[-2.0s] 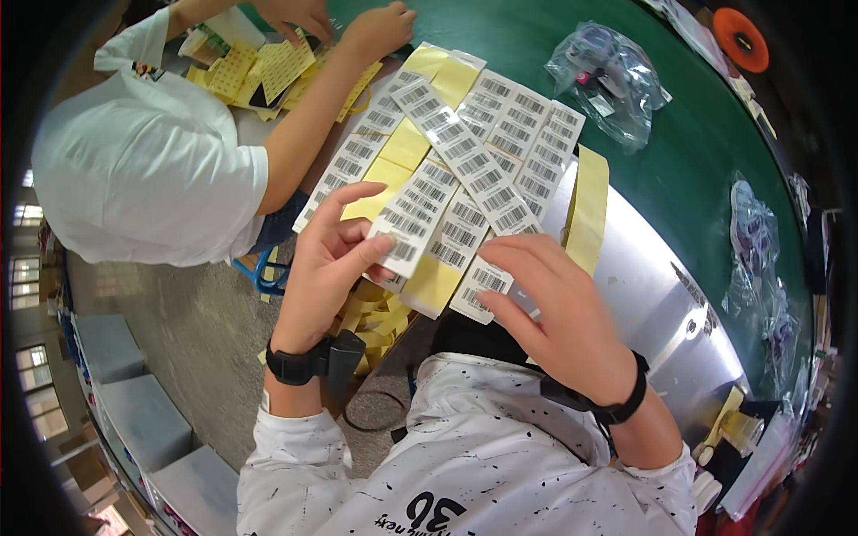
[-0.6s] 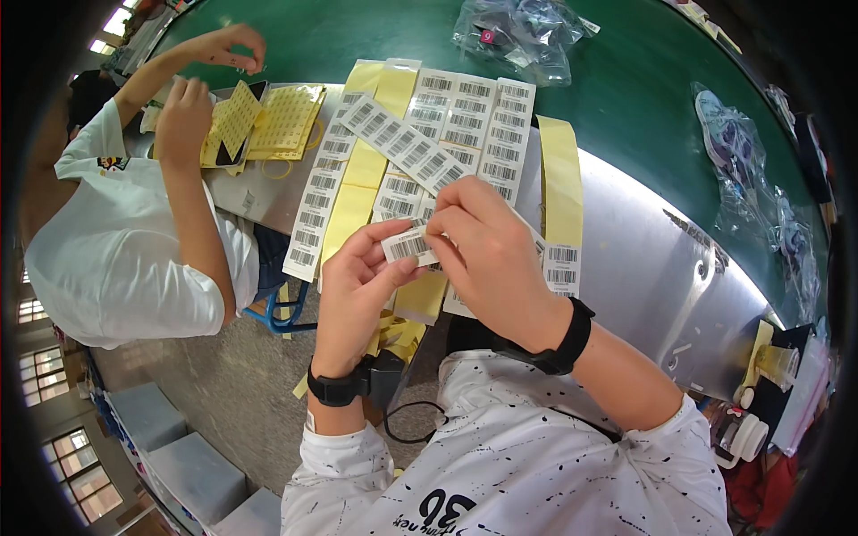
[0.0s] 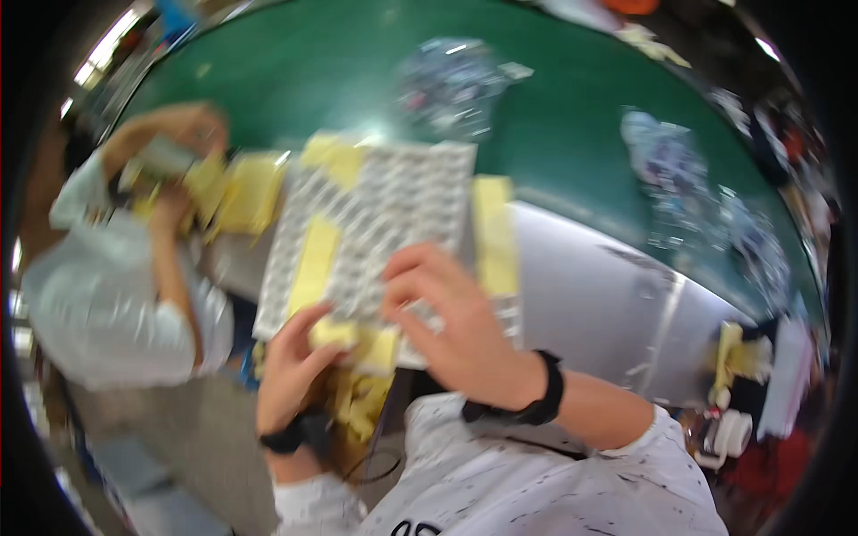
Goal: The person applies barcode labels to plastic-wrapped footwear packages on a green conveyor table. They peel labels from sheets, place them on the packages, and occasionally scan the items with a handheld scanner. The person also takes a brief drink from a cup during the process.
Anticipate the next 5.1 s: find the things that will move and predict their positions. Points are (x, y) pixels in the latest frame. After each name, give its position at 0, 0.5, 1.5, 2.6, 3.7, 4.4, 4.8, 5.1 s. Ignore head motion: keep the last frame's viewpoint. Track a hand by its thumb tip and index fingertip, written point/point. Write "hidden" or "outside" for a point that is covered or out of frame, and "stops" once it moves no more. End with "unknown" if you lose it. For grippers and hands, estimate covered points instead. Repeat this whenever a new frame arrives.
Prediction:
bagged blue shoes: (666, 167) (666, 167) (662, 145) (632, 125) (580, 83) stops
yellow backing strip with a few labels: (496, 252) (496, 252) (496, 252) (496, 252) (514, 255) (521, 254) (512, 265) (503, 251)
partly peeled barcode label strip: (365, 268) (342, 239) stops
full barcode label strip: (442, 234) (442, 234) hidden hidden (447, 219) (419, 250) (412, 245) (406, 251)
small barcode label: hidden hidden (714, 124) (675, 112) (617, 65) stops
left hand: (336, 347)/(332, 310) (459, 266)/(456, 236) (694, 172)/(694, 153) (654, 136)/(658, 129) (522, 362)/(523, 311) (447, 408)/(441, 367) (444, 383)/(455, 349) (542, 378)/(546, 336)
right hand: (395, 310)/(400, 303) (764, 184)/(756, 175) (706, 138)/(708, 132) (721, 148)/(720, 143) (573, 353)/(563, 313) (561, 363)/(557, 323) (573, 387)/(570, 338) (598, 350)/(595, 324)

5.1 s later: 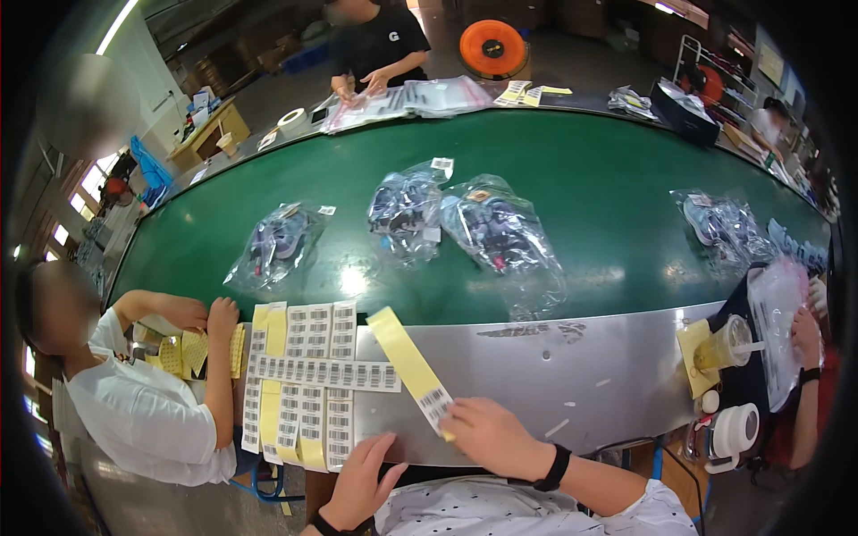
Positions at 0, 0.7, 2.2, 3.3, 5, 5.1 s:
bagged blue shoes: (724, 230) (724, 230) (724, 230) (724, 230) (680, 212) (676, 211)
yellow backing strip with a few labels: (410, 371) (475, 296) (495, 311) (521, 335) (510, 316) (506, 316)
small barcode label: (432, 398) (483, 304) (508, 318) (514, 322) (454, 170) (454, 170)
small barcode label: hidden (487, 314) (514, 330) (522, 347) (521, 315) (516, 316)
small barcode label: hidden (491, 331) (520, 340) (523, 360) (524, 326) (518, 327)
left hand: (402, 470)/(394, 439) (473, 268)/(486, 265) (495, 302)/(505, 308) (522, 341)/(523, 317) (510, 317)/(503, 295) (508, 319)/(503, 300)
right hand: (462, 441)/(445, 421) (540, 237)/(541, 219) (519, 306)/(517, 313) (534, 325)/(532, 322) (659, 214)/(661, 209) (659, 220)/(661, 215)

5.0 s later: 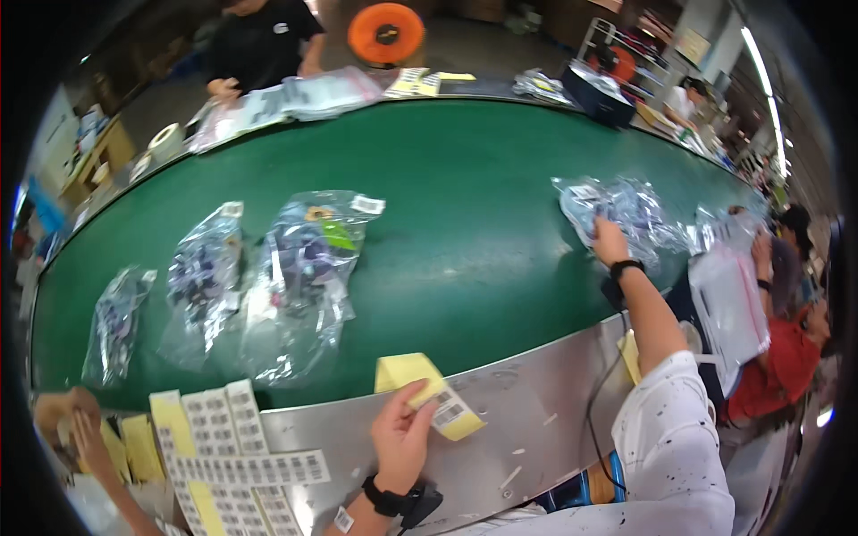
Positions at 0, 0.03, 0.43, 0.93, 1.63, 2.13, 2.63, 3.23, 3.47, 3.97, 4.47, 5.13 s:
bagged blue shoes: (606, 214) (602, 214) (397, 277) (397, 277) (379, 274) (363, 275) (376, 276) (358, 281) (355, 282) (329, 287) (329, 287) (309, 290)
yellow backing strip with a few labels: (424, 383) (417, 386) (400, 407) (399, 412) (414, 373) (413, 369) (438, 356) (444, 361) (441, 365) (432, 368) stops
small barcode label: (444, 402) (437, 404) (416, 417) (418, 429) (323, 148) (370, 188) (421, 198) (406, 200) (431, 172) (411, 202) (402, 225) (371, 215)
small barcode label: (450, 415) (443, 417) (423, 432) (428, 443) (448, 396) (443, 395) (462, 383) (467, 386) (468, 388) (458, 395) stops
left hand: (429, 407)/(414, 378) (427, 410)/(416, 385) (409, 420)/(404, 398) (420, 432)/(413, 404) (439, 401)/(416, 365) (435, 395)/(414, 362) (451, 380)/(435, 350) (459, 380)/(440, 350) (456, 383)/(437, 353) (445, 388)/(430, 360) (448, 386)/(437, 361) (449, 388)/(438, 362)
right hand: (585, 222)/(587, 215) (585, 228)/(587, 223) (444, 369)/(434, 345) (435, 422)/(435, 417) (331, 204)/(334, 156) (365, 225)/(381, 187) (408, 218)/(421, 206) (385, 232)/(408, 208) (403, 214)/(427, 184) (423, 199)/(420, 201) (412, 222)/(403, 228) (379, 211)/(369, 216)

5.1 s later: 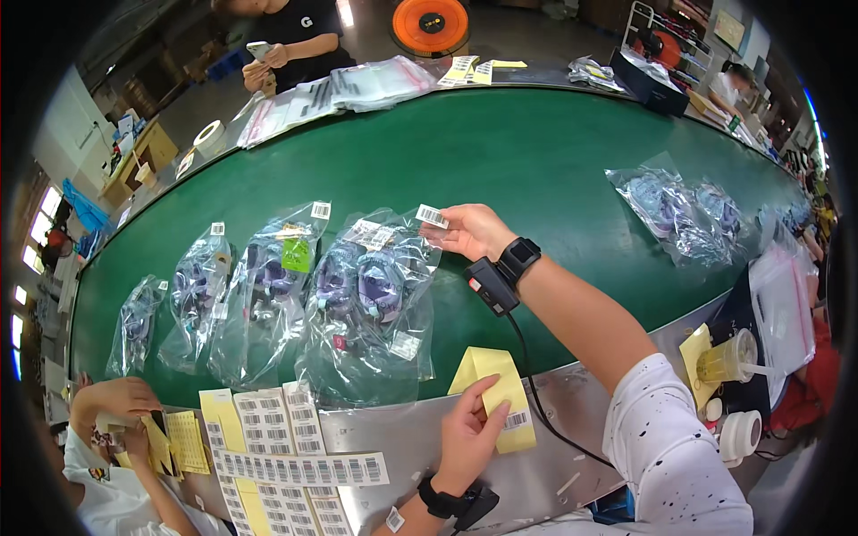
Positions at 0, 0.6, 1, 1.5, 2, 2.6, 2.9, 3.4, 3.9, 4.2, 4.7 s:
bagged blue shoes: (366, 297) (351, 303) (342, 293) (264, 286) stops
bagged blue shoes: (662, 208) (662, 208) (662, 208) (676, 192) (576, 206) (393, 295) stops
yellow backing strip with a few labels: (493, 385) (487, 386) (485, 397) (528, 367) (457, 401) (351, 468) (326, 488) (347, 475) (398, 422) (424, 403) (420, 396)
small barcode label: (432, 216) (428, 225) (398, 221) (346, 189) stops
small barcode label: (516, 419) (518, 417) (512, 434) (515, 409) (481, 437) (448, 451) (431, 457) (434, 451) (455, 431) (491, 415) (455, 194)
left hand: (507, 407)/(499, 379) (502, 409)/(495, 381) (498, 421)/(494, 395) (529, 382)/(524, 359) (466, 431)/(461, 398) (370, 498)/(374, 474) (354, 517)/(360, 496) (381, 505)/(381, 474) (430, 462)/(427, 433) (450, 446)/(443, 412) (454, 443)/(443, 408)
right hand: (440, 212)/(430, 217) (457, 198)/(464, 180) (328, 321)/(324, 306) (633, 167)/(638, 158) (592, 217)/(605, 195) (387, 500)/(394, 500) (366, 511)/(367, 502) (394, 507)/(390, 506) (436, 453)/(438, 448) (471, 426)/(467, 425) (436, 201)/(441, 200)

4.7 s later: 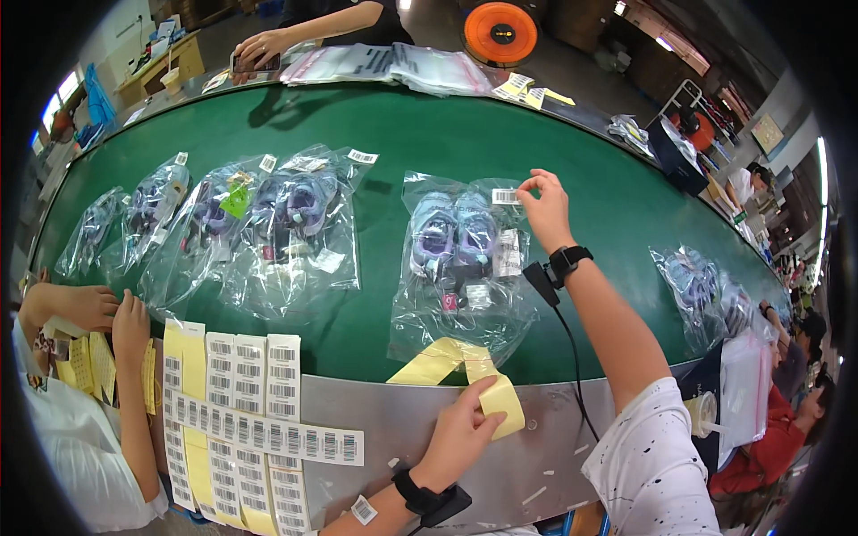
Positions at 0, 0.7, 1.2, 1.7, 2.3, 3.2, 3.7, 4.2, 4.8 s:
bagged blue shoes: (460, 257) (453, 258) (435, 252) (383, 247) stops
yellow backing strip with a few labels: (472, 367) (480, 370) (471, 384) (466, 410) (503, 499) outside hidden hidden hidden
long barcode label strip: (265, 431) (265, 431) (265, 431) (265, 431) (265, 431) (265, 431) (285, 394) (296, 406) (305, 412)
small barcode label: (505, 196) (502, 186) (489, 186) (433, 181) stops
left hand: (501, 418)/(491, 383) (516, 419)/(504, 383) (513, 435)/(506, 395) (507, 450)/(512, 424) (512, 491)/(511, 467) outside outside outside outside
right hand: (522, 192)/(525, 192) (520, 181)/(520, 174) (428, 292)/(434, 286) (524, 455)/(513, 446) (518, 527)/(516, 527) (383, 534)/(381, 515) (347, 520)/(366, 516) (355, 519)/(371, 518) outside

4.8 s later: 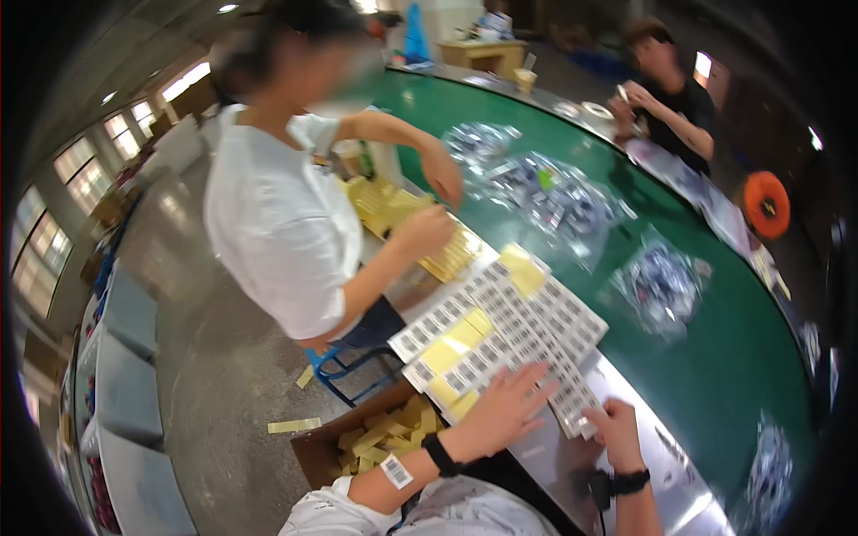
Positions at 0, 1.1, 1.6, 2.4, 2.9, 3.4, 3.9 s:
long barcode label strip: (543, 355) (622, 438) (661, 464) (640, 461) stops
small barcode label: hidden (681, 385) (723, 416) (690, 409) (693, 414) (703, 414) (692, 409)
left hand: (535, 417)/(546, 383) (668, 393)/(670, 399) (705, 446)/(716, 435) (686, 412)/(688, 409) (689, 414)/(693, 406) (696, 419)/(700, 411) (685, 418)/(689, 405)
right hand: (586, 410)/(600, 422) (633, 498)/(628, 496) (709, 425)/(705, 421) (688, 419)/(685, 424) (700, 418)/(701, 414) (713, 419)/(713, 417) (702, 413)/(706, 411)

